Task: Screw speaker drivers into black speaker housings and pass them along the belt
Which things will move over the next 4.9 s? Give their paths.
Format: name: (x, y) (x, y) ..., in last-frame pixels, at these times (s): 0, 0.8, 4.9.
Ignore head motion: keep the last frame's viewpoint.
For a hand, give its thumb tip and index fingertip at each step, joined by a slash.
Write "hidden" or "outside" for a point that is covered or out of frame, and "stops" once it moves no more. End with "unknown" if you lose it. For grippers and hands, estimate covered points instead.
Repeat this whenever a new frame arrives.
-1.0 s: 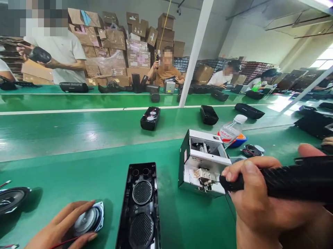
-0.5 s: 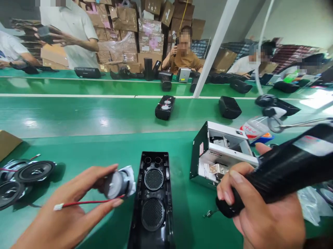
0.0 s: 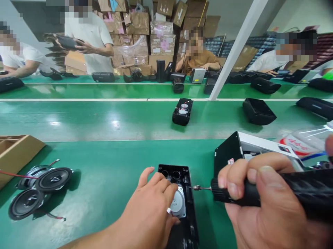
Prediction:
black electric screwdriver: (317, 207) (229, 172) (220, 219)
left hand: (170, 218)/(179, 197) (173, 209)/(177, 190) (171, 207)/(176, 191)

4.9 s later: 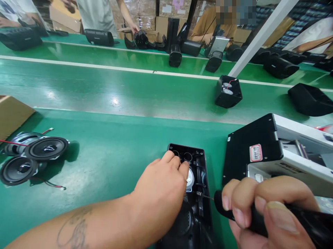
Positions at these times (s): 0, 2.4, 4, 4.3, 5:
round speaker driver with red wire: (48, 148) (33, 152) (120, 187) (107, 192) (192, 237)
left hand: (177, 186)/(183, 171) (87, 138)/(91, 133) (115, 173)/(122, 160) (99, 180)/(110, 164) (180, 231)/(189, 212)

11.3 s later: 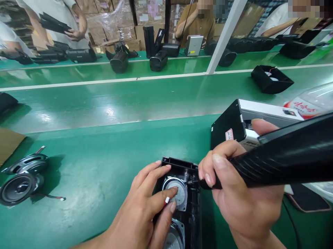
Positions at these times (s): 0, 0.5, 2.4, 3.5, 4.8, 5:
black electric screwdriver: (271, 159) (293, 142) (270, 241) hidden (268, 235) (266, 232)
left hand: (166, 198)/(179, 192) (166, 198)/(176, 172) (166, 189)/(174, 163) (166, 180)/(172, 161) (168, 192)/(176, 165) (167, 192)/(176, 165)
right hand: (215, 154)/(252, 123) (194, 160)/(219, 136) (240, 211)/(247, 239) unknown

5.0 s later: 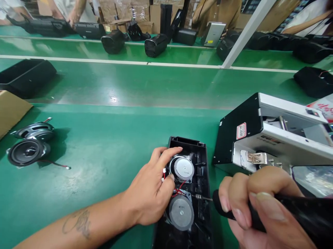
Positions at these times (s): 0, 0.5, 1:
black electric screwdriver: (278, 213) (309, 199) outside
left hand: (170, 174)/(182, 151) (172, 173)/(183, 150) (174, 164)/(180, 148)
right hand: (258, 187)/(266, 212) (222, 183)/(240, 179) (240, 198)/(243, 200)

